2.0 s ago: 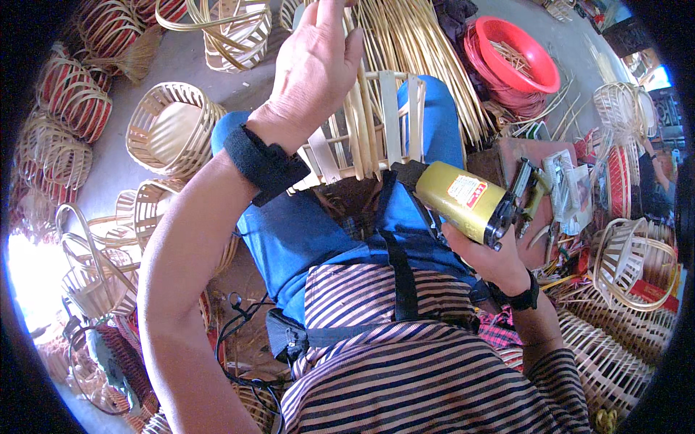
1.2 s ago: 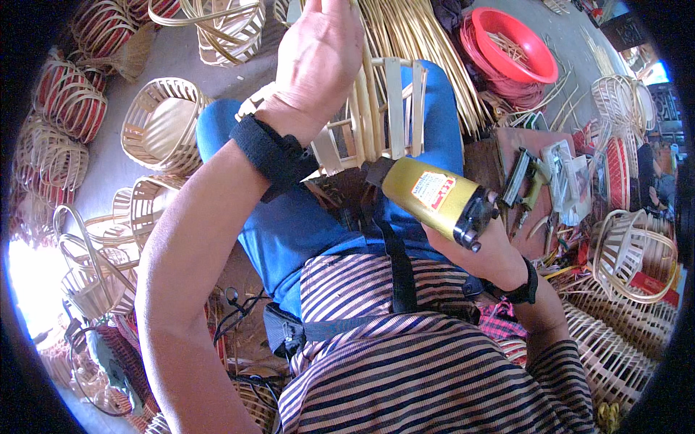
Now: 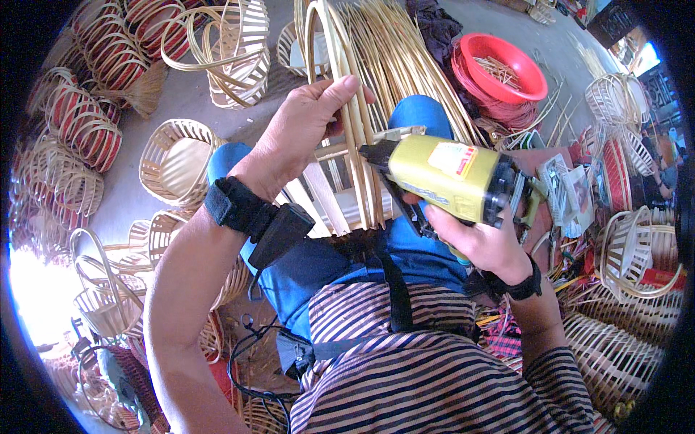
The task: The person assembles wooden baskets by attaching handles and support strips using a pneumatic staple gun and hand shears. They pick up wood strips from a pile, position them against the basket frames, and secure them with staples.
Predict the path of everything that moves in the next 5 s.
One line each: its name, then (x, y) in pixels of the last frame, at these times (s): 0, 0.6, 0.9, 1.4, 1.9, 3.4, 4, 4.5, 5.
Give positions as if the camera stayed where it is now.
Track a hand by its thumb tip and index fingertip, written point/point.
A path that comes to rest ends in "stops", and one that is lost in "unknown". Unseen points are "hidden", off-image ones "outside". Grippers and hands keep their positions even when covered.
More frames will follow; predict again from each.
oval slatted wooden basket with strip handle: (345, 179) (330, 172) (331, 155) (300, 178) (359, 114) (418, 74) (378, 121) (390, 163) (398, 170)
yellow pneumatic staple gun with red-white label: (447, 179) (424, 158) (491, 184) (552, 255) hidden hidden hidden hidden hidden
olive-green pneumatic nail gun with yellow label: (533, 197) (533, 197) (533, 197) (533, 197) (531, 193) (424, 126) (584, 168) (576, 193) (576, 193)
left hand: (359, 69)/(377, 95) (347, 58)/(366, 81) (315, 48)/(326, 60) (267, 35)/(271, 20) (241, 39)/(245, 20) (290, 66)/(292, 32) outside (410, 52)/(408, 47) outside
right hand: (436, 203)/(429, 176) (420, 192)/(414, 165) (487, 204)/(484, 186) (540, 254)/(557, 249) (523, 203)/(531, 202) (373, 154)/(366, 130) (525, 170)/(520, 163) (534, 161)/(538, 159) (406, 69)/(415, 77)

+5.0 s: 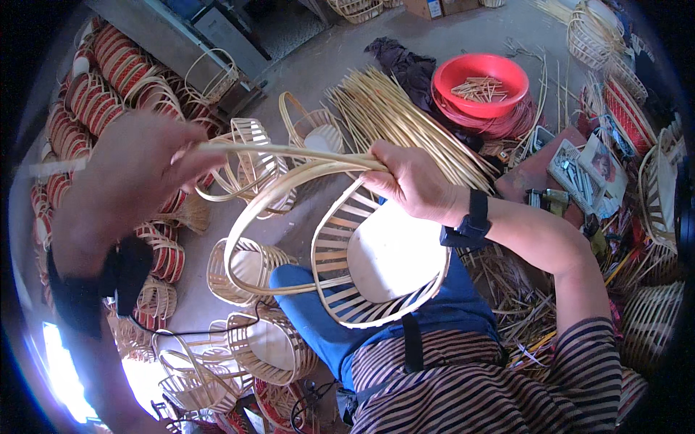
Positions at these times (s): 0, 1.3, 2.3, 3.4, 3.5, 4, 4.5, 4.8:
oval slatted wooden basket with strip handle: (380, 252) (384, 247) (362, 255) (356, 260) stops
olive-green pneumatic nail gun with yellow label: (551, 202) (551, 202) (551, 202) (501, 182) (479, 184) (424, 183) (428, 176) (422, 166)
left hand: (235, 146)/(207, 142) (290, 189)/(280, 159) (289, 208)/(286, 169) (314, 180)/(310, 151) (313, 179)/(312, 149) (315, 179)/(313, 152) (318, 178)/(313, 153) (276, 192)/(274, 168)
right hand: (371, 164)/(388, 161) (342, 160)/(367, 128) (393, 154)/(397, 126) (503, 201)/(502, 186) (486, 209)/(484, 189) (439, 205)/(431, 184) (442, 200)/(435, 180) (434, 182)/(427, 163)

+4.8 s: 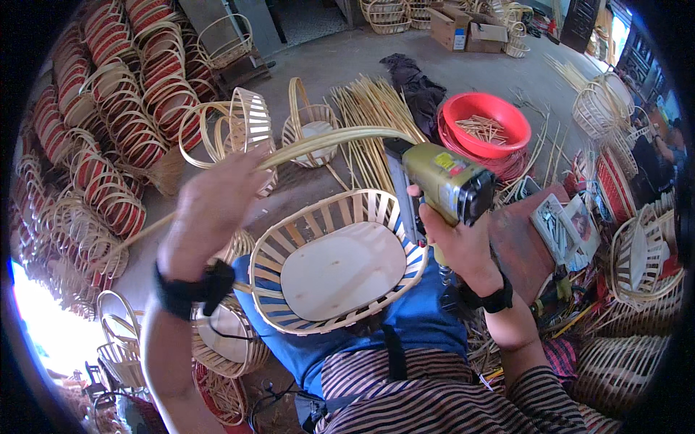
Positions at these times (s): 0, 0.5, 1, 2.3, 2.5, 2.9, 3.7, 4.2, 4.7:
oval slatted wooden basket with strip handle: (339, 260) (329, 265) (326, 269) (354, 271) (332, 283) (327, 270) (346, 267) (351, 266) (353, 259)
olive-green pneumatic nail gun with yellow label: (443, 182) (424, 213) (409, 222) (375, 249) (375, 249) (375, 249) (375, 249) (375, 249) (365, 248)
left hand: (273, 173)/(274, 148) (275, 189)/(268, 155) (299, 181)/(291, 152) (353, 125)/(327, 138) (305, 150)/(294, 146) (261, 203)/(245, 173) (304, 246)/(299, 231) (296, 221)/(287, 212) (291, 221)/(290, 218)
right hand: (433, 200)/(430, 181) (409, 244)/(407, 218) (387, 256)/(384, 235) (364, 69)/(343, 30) (294, 171)/(297, 128) (288, 170)/(312, 136) (304, 206)/(293, 157) (300, 210)/(305, 168) (392, 257)/(384, 231)

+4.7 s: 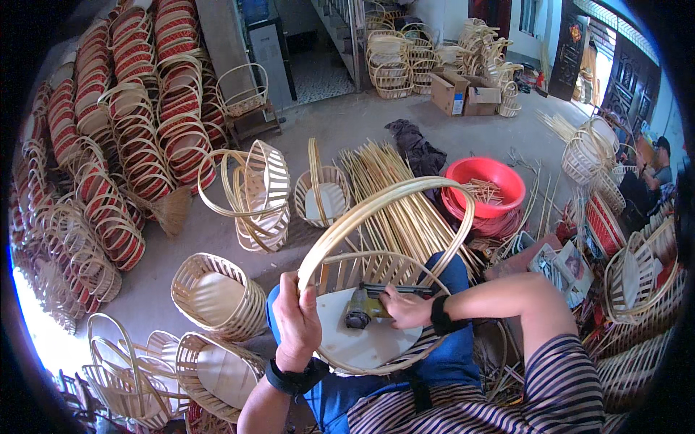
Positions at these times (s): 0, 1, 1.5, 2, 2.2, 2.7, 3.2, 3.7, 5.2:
oval slatted wooden basket with strip handle: (375, 312) (390, 310) (388, 312) (352, 304) (341, 281) (359, 305) (368, 316) (374, 316) (370, 331)
yellow pneumatic staple gun with red-white label: hidden hidden hidden hidden hidden hidden (563, 324) (533, 298) (426, 308)
olive-green pneumatic nail gun with yellow label: (371, 306) (433, 289) (405, 304) (506, 251) (522, 290) (522, 298) stops
left hand: (318, 276)/(311, 273) (362, 235)/(349, 236) (358, 235)/(344, 235) (270, 265)/(276, 261) (269, 245)/(275, 250) (350, 258)/(327, 265) (386, 271)/(369, 230) (399, 312)/(396, 254) (392, 318)/(351, 253)
right hand: (397, 314)/(389, 290) (447, 303)/(432, 265) (438, 314)/(420, 260) (504, 269)/(499, 264) (521, 285)/(518, 286) (547, 299)/(551, 299) (562, 320)/(565, 320) (537, 307)/(534, 306) (442, 323)/(432, 307)

